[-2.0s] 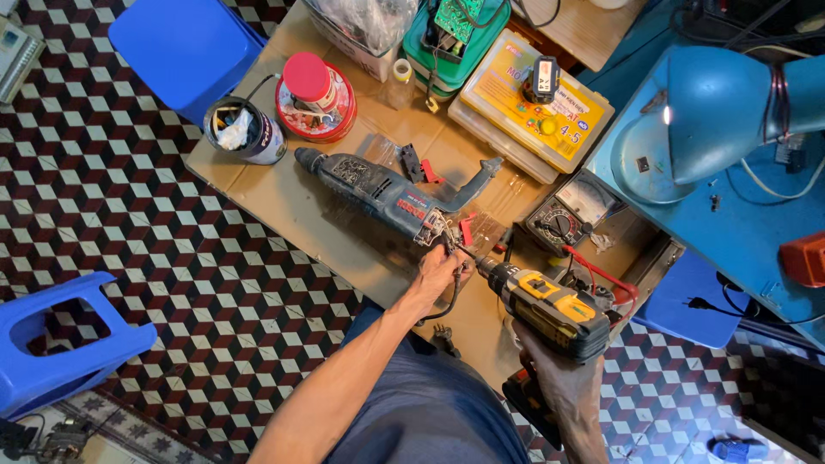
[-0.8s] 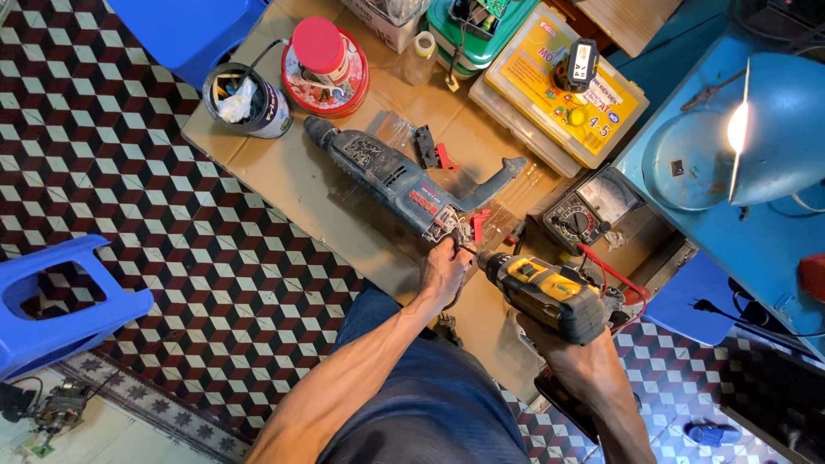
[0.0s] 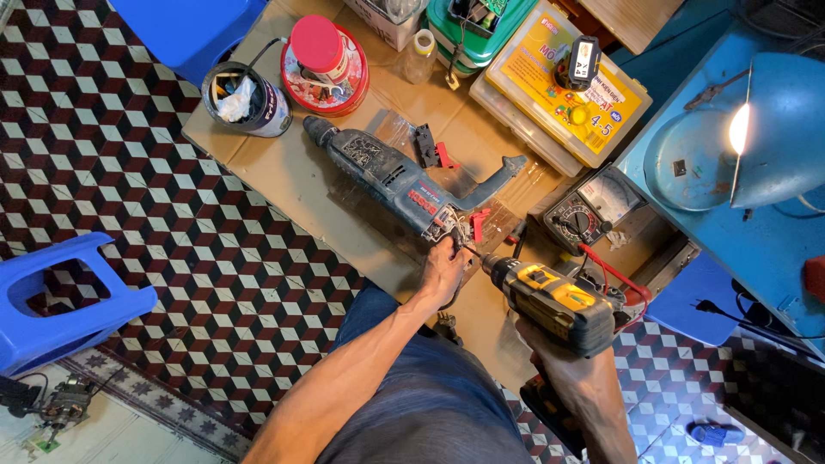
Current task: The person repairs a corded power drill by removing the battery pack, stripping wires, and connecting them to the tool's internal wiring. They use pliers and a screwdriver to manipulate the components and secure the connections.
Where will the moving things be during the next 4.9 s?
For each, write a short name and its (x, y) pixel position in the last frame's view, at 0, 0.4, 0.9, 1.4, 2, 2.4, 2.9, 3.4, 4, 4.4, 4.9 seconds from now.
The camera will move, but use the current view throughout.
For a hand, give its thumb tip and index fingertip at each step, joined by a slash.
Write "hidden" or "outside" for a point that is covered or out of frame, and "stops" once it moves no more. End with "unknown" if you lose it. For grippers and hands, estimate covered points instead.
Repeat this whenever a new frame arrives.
yellow and black cordless driver: (557, 305) (569, 307) (571, 307) (569, 305) (567, 297) (570, 300) (672, 413) (540, 455) (517, 389) (541, 379) (536, 381)
gray-blue corded Bosch drill: (393, 180) (389, 180) (390, 181) (391, 180) (393, 180) (392, 180) (402, 174) (425, 186) (450, 199) (455, 200) (434, 190)
black power cord: (454, 296) (454, 296) (454, 296) (454, 296) (454, 296) (454, 296) (454, 296) (454, 296) (454, 296) (454, 296) (462, 275)
left hand: (467, 248)/(462, 250) (465, 247)/(465, 249) (467, 248)/(466, 250) (469, 248)/(466, 251) (470, 249)/(468, 248) (469, 251)/(469, 246) (468, 243)/(465, 245) (474, 239)/(470, 246) (491, 248)/(479, 259) (491, 253)/(481, 261) (475, 244)/(473, 254)
right hand: (522, 324)/(530, 319) (531, 323)/(540, 328) (531, 320)/(537, 335) (529, 323)/(535, 325) (529, 317)/(534, 310) (529, 320)/(537, 322) (643, 400)/(654, 384) (552, 452)/(553, 438) (533, 385)/(532, 371) (525, 361)/(511, 369) (474, 285)/(474, 279)

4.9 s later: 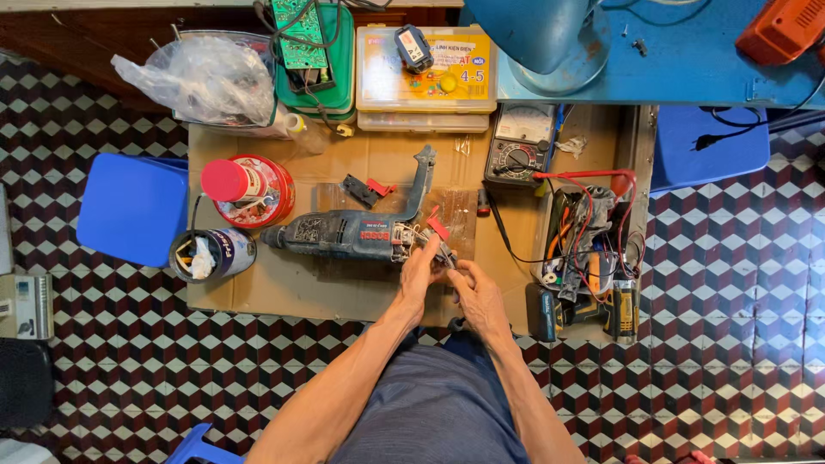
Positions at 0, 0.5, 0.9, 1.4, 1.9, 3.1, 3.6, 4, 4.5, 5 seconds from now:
black power cord: (452, 268) (449, 266) (443, 266) (436, 268) (440, 265) (465, 314) (467, 314) (468, 308) (466, 294) (479, 296)
left hand: (431, 240)/(445, 247) (414, 236)/(432, 235) (416, 236)/(433, 240) (416, 235)/(433, 241) (419, 233)/(435, 240) (434, 264)/(450, 261) (438, 266)/(444, 266) (439, 266)/(445, 267) (428, 259)/(438, 262) (435, 260)/(428, 249)
right hand: (451, 275)/(455, 267) (447, 274)/(448, 261) (437, 261)/(443, 263) (433, 260)/(433, 264) (425, 255)/(432, 256) (474, 268)/(465, 268) (461, 271)/(455, 271) (460, 270)/(452, 271) (466, 297)/(464, 286) (488, 288)/(481, 282)

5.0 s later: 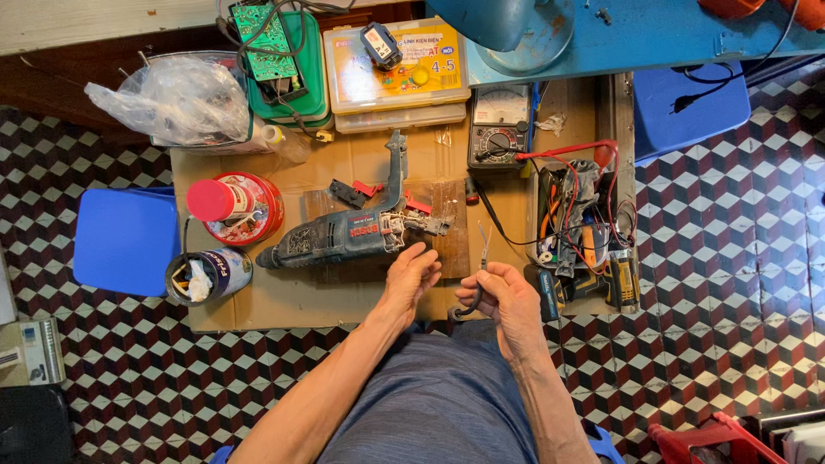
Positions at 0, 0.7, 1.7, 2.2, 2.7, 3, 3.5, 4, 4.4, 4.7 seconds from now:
gray-blue corded Bosch drill: (340, 237) (341, 233) (325, 234) (291, 243) stops
black power cord: (480, 286) (474, 288) (470, 292) (469, 295) (462, 255) (449, 222) (456, 224) (447, 226) (450, 223) (448, 215)
left hand: (433, 255)/(426, 246) (429, 231)/(435, 234) (434, 235)/(439, 229) (440, 242)/(443, 236) (450, 224)/(462, 228) (412, 169)/(426, 164) (444, 217)/(460, 207) (429, 207)/(451, 223) (438, 211)/(459, 217) (447, 220)/(464, 220)
right hand: (487, 274)/(479, 269) (481, 271)/(475, 269) (474, 278)/(467, 275) (475, 279)/(468, 275) (474, 254)/(463, 250) (464, 254)/(454, 246) (469, 235)/(453, 235) (463, 237)/(445, 247) (462, 239)/(451, 245) (461, 237)/(455, 241)

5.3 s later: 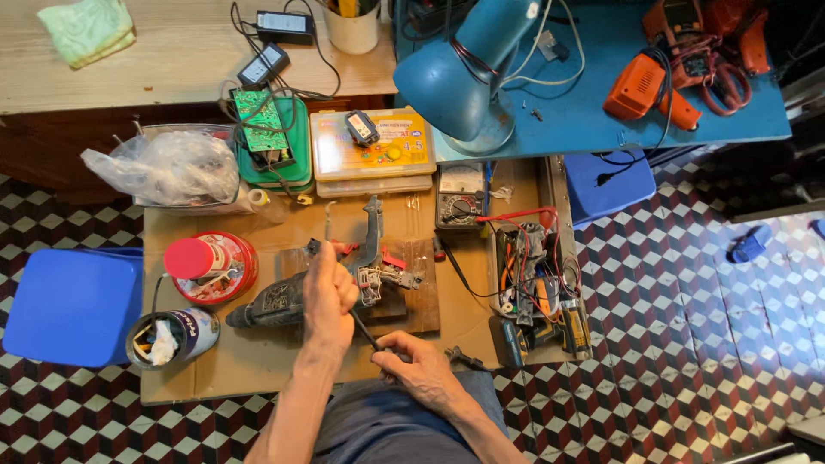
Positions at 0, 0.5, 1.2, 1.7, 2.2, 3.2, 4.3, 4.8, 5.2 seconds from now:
black power cord: (365, 331) (376, 305) (359, 293) (397, 287) (414, 338) (422, 319) (434, 348) (444, 343) (440, 344)
gray plastic drill handle cover: (528, 264) (528, 264) (528, 264) (528, 264) (528, 264) (535, 254) (523, 245) stops
left hand: (324, 246)/(343, 251) (288, 230)/(309, 239) (187, 216)/(219, 209) (264, 251)/(270, 224) (334, 289)/(343, 274) (418, 302)/(418, 282) (418, 308)/(424, 306) (432, 300)/(442, 306) (441, 313)/(443, 304)
right hand: (376, 355)/(375, 348) (413, 337)/(416, 319) (451, 331)/(460, 314) (490, 319)/(500, 311) (563, 286)/(552, 285) (519, 285)/(526, 279) (512, 255)/(525, 246) (493, 295)/(502, 278) (505, 298)/(512, 275)

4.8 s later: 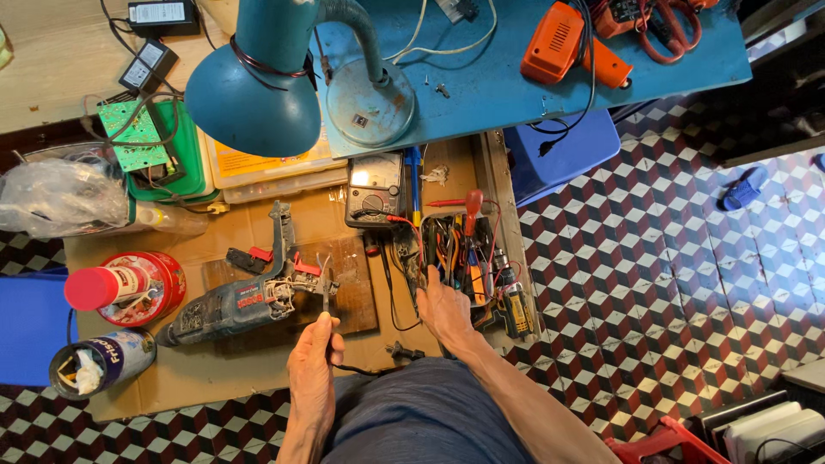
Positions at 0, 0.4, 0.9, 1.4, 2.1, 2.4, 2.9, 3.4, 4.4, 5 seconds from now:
black power cord: (338, 365) (352, 355) (390, 300) (386, 337) (388, 293) (385, 299) (394, 303) (360, 365) (401, 286) (399, 283)
left hand: (322, 320)/(341, 321) (351, 323)/(359, 310) (384, 300)/(389, 297) (390, 309)/(398, 300) (379, 306)/(391, 299) (372, 310)/(391, 305) (384, 320)/(397, 321) (352, 323)/(365, 318) (386, 318)/(396, 315) (388, 314)/(396, 314)
right hand: (421, 293)/(434, 270) (422, 301)/(434, 273) (389, 287)/(388, 296) (396, 268)/(400, 281) (396, 264)/(397, 278) (393, 266)/(397, 282) (399, 277)/(402, 289) (475, 278)/(465, 275) (390, 298)/(384, 304) (388, 300)/(389, 312)

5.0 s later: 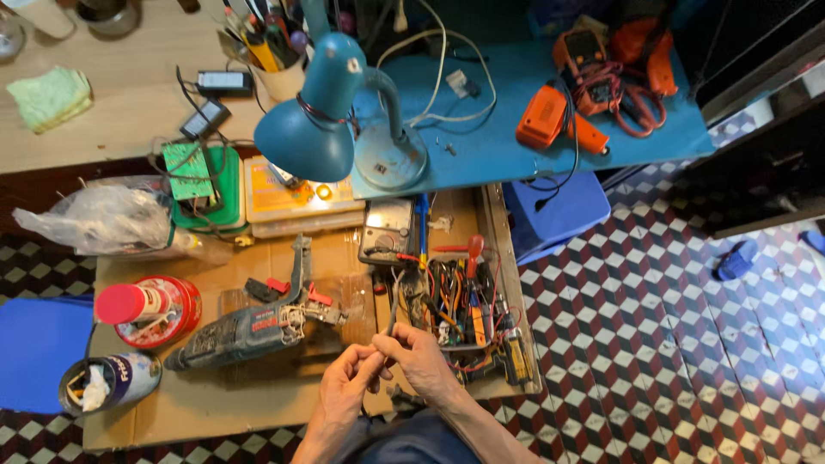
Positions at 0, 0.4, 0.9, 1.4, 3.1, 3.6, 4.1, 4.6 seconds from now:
black power cord: (389, 327) (388, 338) (377, 337) (341, 341) (289, 312) (322, 329) (354, 319) (355, 315)
green utility knife: hidden hidden hidden hidden (530, 200) (409, 303) (394, 318) (399, 312)
left hand: (377, 357)/(384, 360) (382, 357)/(387, 354) (375, 354)/(379, 351) (344, 351)/(350, 333) (288, 320)/(300, 303) (320, 330)/(332, 315) (348, 329)/(359, 317) (350, 330)/(360, 318)
right hand: (378, 340)/(378, 353) (389, 316)/(391, 334) (377, 322)/(380, 333) (279, 281)/(296, 252) (570, 217)/(530, 189) (421, 306)/(398, 304) (396, 324)/(382, 328) (411, 320)/(406, 337)

